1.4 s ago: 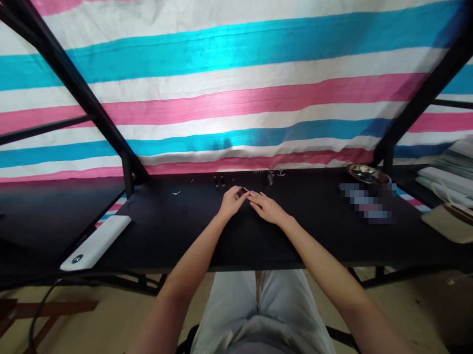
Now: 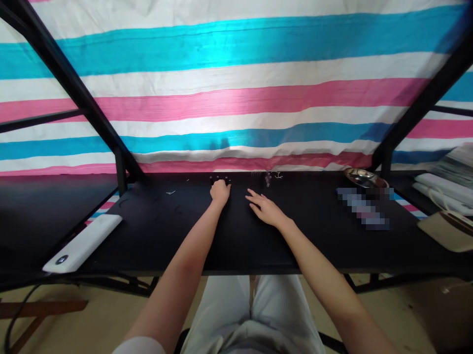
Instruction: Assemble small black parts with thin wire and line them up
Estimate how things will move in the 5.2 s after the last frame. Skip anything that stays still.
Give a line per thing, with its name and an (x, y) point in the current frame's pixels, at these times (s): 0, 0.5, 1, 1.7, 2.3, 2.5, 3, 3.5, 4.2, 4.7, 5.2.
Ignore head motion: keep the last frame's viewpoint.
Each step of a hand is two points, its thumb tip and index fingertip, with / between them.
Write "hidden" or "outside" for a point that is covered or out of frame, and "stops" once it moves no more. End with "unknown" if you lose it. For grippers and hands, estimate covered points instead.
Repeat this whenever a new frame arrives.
thin metal wire pin: hidden hidden hidden hidden hidden hidden (250, 188) (242, 191) (244, 197) (245, 198) hidden
small black part: hidden hidden hidden (268, 183) (268, 183) (269, 182) (268, 179) (266, 184) (249, 197) (248, 198) (244, 200)
left hand: (230, 185)/(226, 187) (230, 186)/(226, 187) (230, 187)/(226, 188) (245, 199)/(243, 199) (262, 189)/(262, 177) (262, 187)/(260, 180) (253, 190)/(252, 187) (243, 191)/(239, 192) (247, 196)/(244, 195) (249, 201)/(247, 198) (251, 203)/(250, 202)

